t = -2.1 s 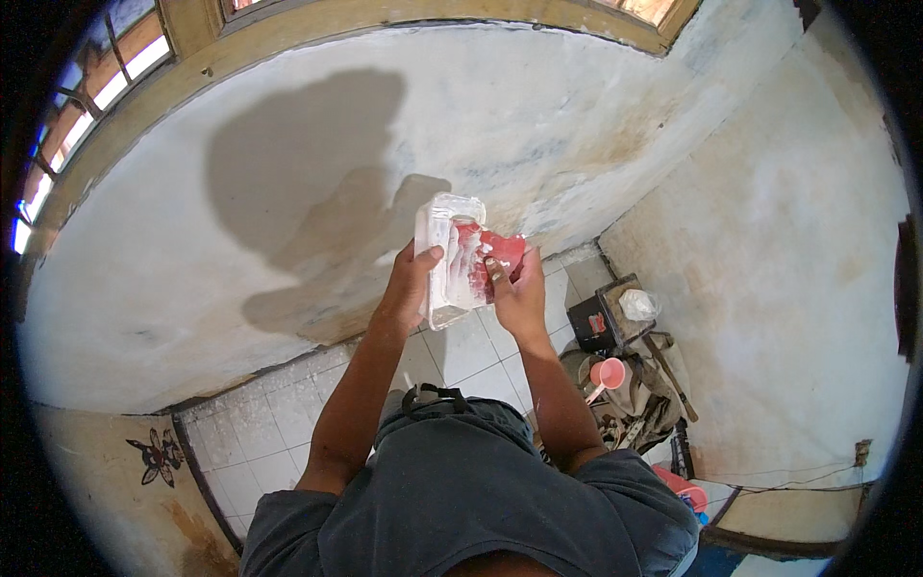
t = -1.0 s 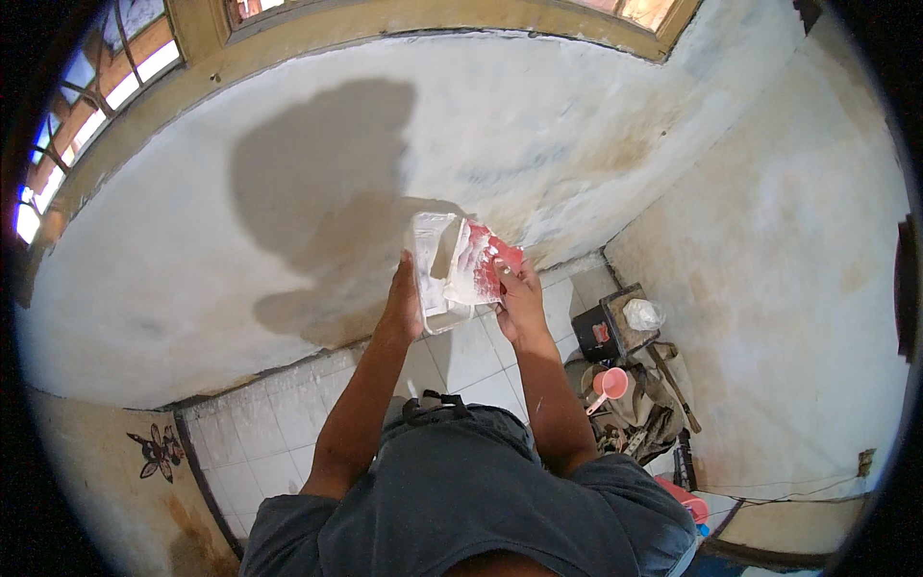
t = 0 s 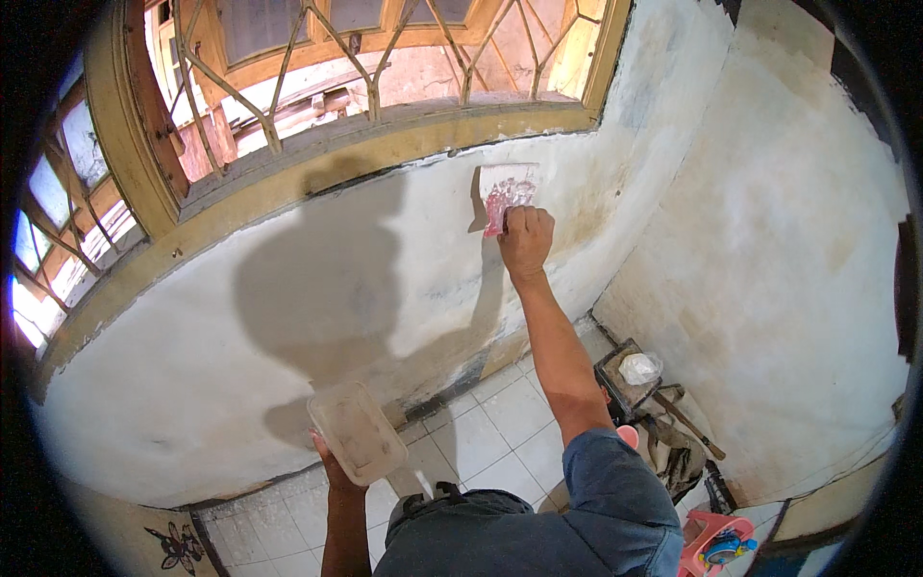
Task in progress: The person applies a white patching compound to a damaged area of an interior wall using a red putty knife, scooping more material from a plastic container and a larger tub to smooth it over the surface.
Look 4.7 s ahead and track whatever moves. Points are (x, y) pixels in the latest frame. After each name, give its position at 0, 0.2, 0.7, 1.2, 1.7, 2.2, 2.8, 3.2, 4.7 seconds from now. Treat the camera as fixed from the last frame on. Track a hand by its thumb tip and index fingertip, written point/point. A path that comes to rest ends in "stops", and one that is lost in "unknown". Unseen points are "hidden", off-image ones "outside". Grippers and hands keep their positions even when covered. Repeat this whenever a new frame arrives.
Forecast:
red putty knife: (508, 195) (512, 194) (566, 171) (474, 219) (506, 199) (568, 163) (465, 210) (457, 246) (467, 227)
clear plastic container: (356, 431) (359, 430) (354, 427) (350, 424) (339, 429) (341, 426) (345, 428) (336, 436) (327, 453)
left hand: (308, 434)/(342, 407) (310, 427)/(345, 402) (302, 425)/(337, 401) (299, 424)/(335, 398) (289, 432)/(322, 406) (288, 427)/(323, 400) (293, 425)/(331, 401) (284, 436)/(319, 407) (278, 458)/(310, 429)
right hand: (507, 222)/(512, 220) (509, 220)/(509, 212) (560, 192)/(567, 171) (473, 243)/(474, 221) (513, 219)/(500, 197) (566, 184)/(574, 179) (475, 236)/(479, 230) (467, 275)/(459, 268) (448, 258)/(461, 245)

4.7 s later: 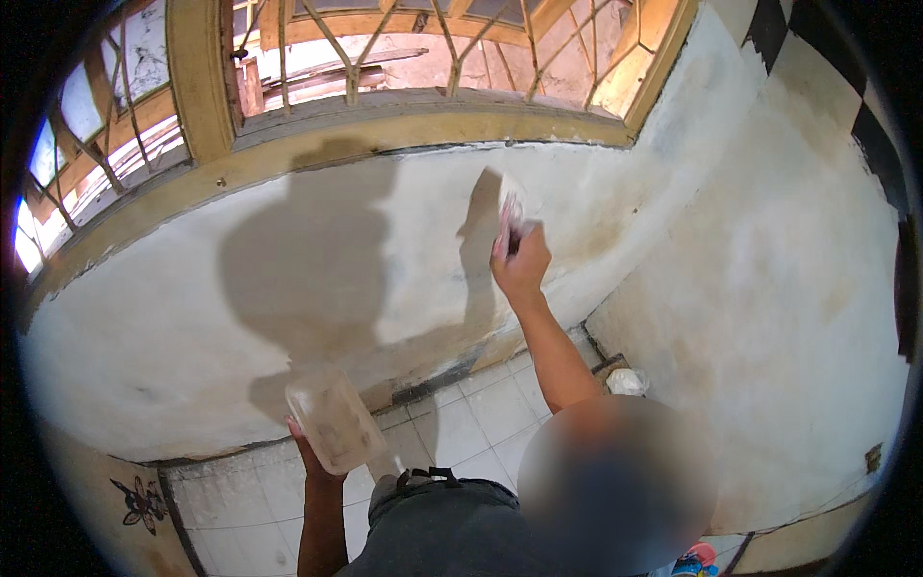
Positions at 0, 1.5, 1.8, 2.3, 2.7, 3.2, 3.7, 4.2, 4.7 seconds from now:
red putty knife: (511, 213) (439, 199) (421, 279) (375, 260) (391, 259) (360, 255) (329, 225) (409, 202) (300, 241)
clear plastic container: (335, 420) (324, 418) (302, 424) (294, 427) (291, 427) (288, 421) (304, 418) (300, 422) (297, 423)
left hand: (284, 420)/(319, 393) (269, 416)/(306, 388) (249, 422)/(287, 396) (242, 425)/(279, 399) (241, 425)/(279, 402) (238, 419)/(276, 398) (253, 411)/(292, 390) (250, 417)/(289, 396) (248, 418)/(288, 396)
right hand: (488, 240)/(502, 229) (428, 208)/(445, 211) (412, 292)/(421, 278) (367, 280)/(377, 275) (389, 289)/(392, 274) (362, 294)/(355, 279) (319, 242)/(326, 228) (397, 225)/(407, 219) (289, 254)/(291, 251)

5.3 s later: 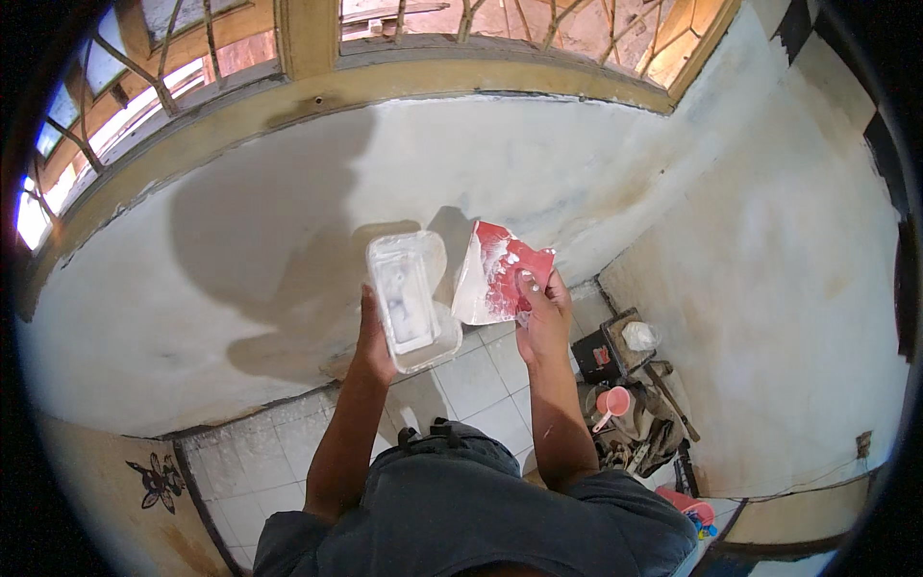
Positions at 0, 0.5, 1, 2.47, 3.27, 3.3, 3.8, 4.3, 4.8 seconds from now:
red putty knife: (500, 274) (508, 265) (487, 279) (488, 284) (500, 286) (498, 288) (485, 303) (474, 307) (466, 296)
clear plastic container: (412, 300) (454, 287) (448, 282) (427, 278) (427, 274) (427, 274) (417, 277) (417, 280) (423, 288)
left hand: (359, 284)/(409, 274) (421, 271)/(449, 256) (439, 267)/(442, 251) (399, 292)/(416, 253) (405, 295)/(415, 250) (405, 295)/(413, 249) (383, 294)/(407, 252) (377, 295)/(408, 250) (371, 275)/(419, 250)
right hand: (524, 273)/(526, 260) (523, 277)/(529, 275) (498, 283)/(499, 280) (499, 299)/(505, 292) (511, 300)/(519, 291) (510, 300)/(517, 291) (496, 318)/(507, 305) (485, 322)/(490, 313) (477, 315)/(484, 310)

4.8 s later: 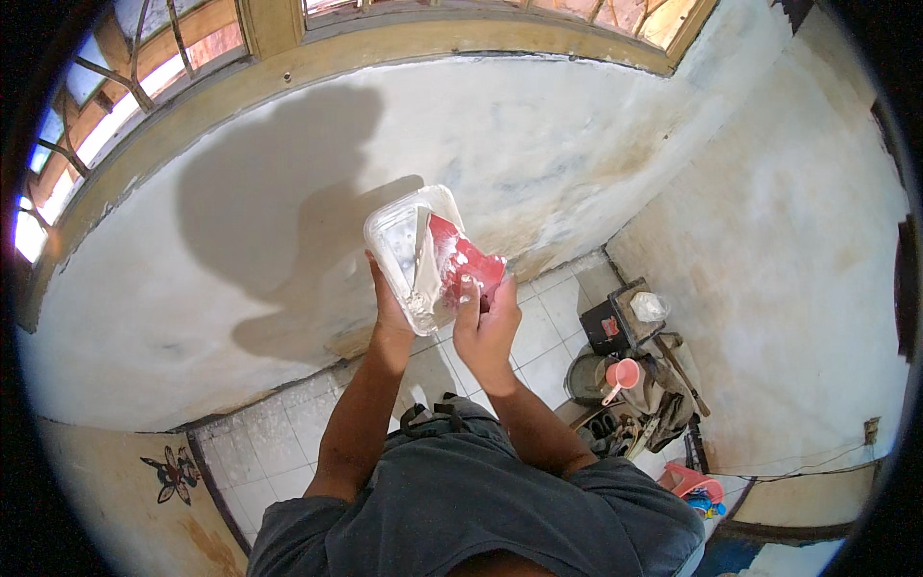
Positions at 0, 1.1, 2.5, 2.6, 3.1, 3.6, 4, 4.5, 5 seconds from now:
red putty knife: (459, 264) (528, 222) (643, 101) (635, 94) (642, 100) (668, 112) (653, 94) (638, 110) (633, 91)
clear plastic container: (417, 258) (456, 282) (479, 293) (472, 296) (474, 297) (475, 297) (463, 310) (466, 303) (455, 313)
left hand: (363, 249)/(412, 221) (430, 256)/(462, 260) (445, 267)/(471, 262) (437, 275)/(463, 267) (438, 278)/(467, 272) (441, 279)/(467, 272) (425, 291)/(453, 281) (431, 284)/(458, 276) (418, 299)/(444, 287)
right hand: (469, 283)/(477, 278) (539, 229)/(538, 224) (641, 107)/(645, 99) (631, 105)/(636, 102) (635, 115)/(643, 100) (660, 128)/(666, 121) (651, 101)/(654, 100) (633, 121)/(639, 111) (628, 109)/(634, 97)

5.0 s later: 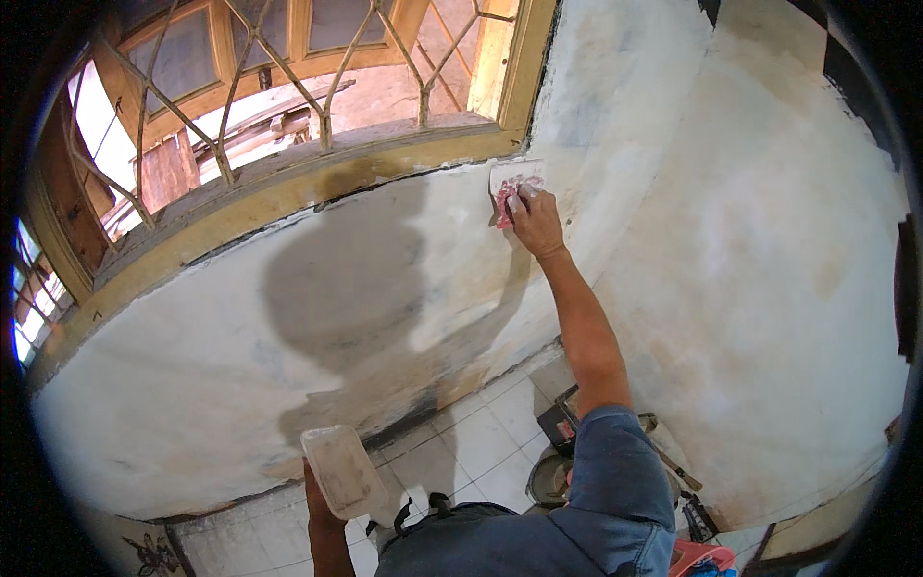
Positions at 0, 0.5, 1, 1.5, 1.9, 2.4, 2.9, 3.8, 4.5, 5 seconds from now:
red putty knife: (515, 188) (555, 201) (417, 239) (463, 277) (531, 194) (448, 257) (538, 238) (428, 234) (373, 256) (468, 267)
clear plastic container: (343, 470) (361, 458) (357, 465) (351, 479) (355, 480) stops
left hand: (302, 459)/(333, 445) (320, 442)/(355, 430) (312, 451)/(348, 439) (306, 466)/(340, 450) (312, 465)/(342, 450) (309, 472)/(339, 457) stops
right hand: (515, 211)/(514, 196) (553, 226)/(553, 209) (431, 257)/(428, 239) (473, 292)/(462, 277) (524, 205)/(532, 197) (447, 279)/(443, 265) (526, 251)/(533, 239) (427, 261)/(418, 242) (373, 286)/(364, 263) (476, 289)/(466, 274)

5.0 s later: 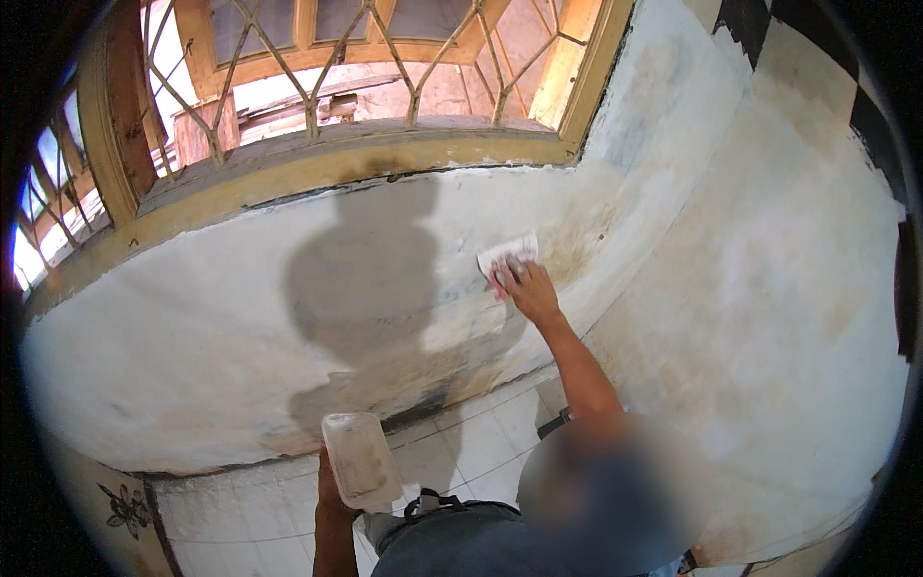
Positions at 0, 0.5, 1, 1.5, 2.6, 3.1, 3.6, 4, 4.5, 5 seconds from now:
red putty knife: (506, 263) (519, 204) (497, 242) (583, 225) (532, 281) (403, 351) (397, 346) (534, 302) (461, 335) (425, 367)
clear plastic container: (361, 460) (375, 454) (346, 465) (321, 485) (299, 505) (305, 504) (306, 507) (305, 514) stops
left hand: (318, 442)/(352, 431) (333, 435)/(368, 428) (305, 441)/(339, 433) (282, 463)/(316, 456) (260, 484)/(294, 478) (266, 481)/(300, 475) (268, 485)/(300, 481) (268, 491)/(300, 487) stops
right hand: (510, 284)/(503, 269) (515, 206)/(525, 194) (492, 265)/(490, 253) (574, 238)/(582, 229) (530, 283)/(533, 283) (415, 366)/(410, 352) (394, 363)/(396, 345) (531, 305)/(530, 309) (450, 344)/(455, 341) (425, 385)/(426, 379)

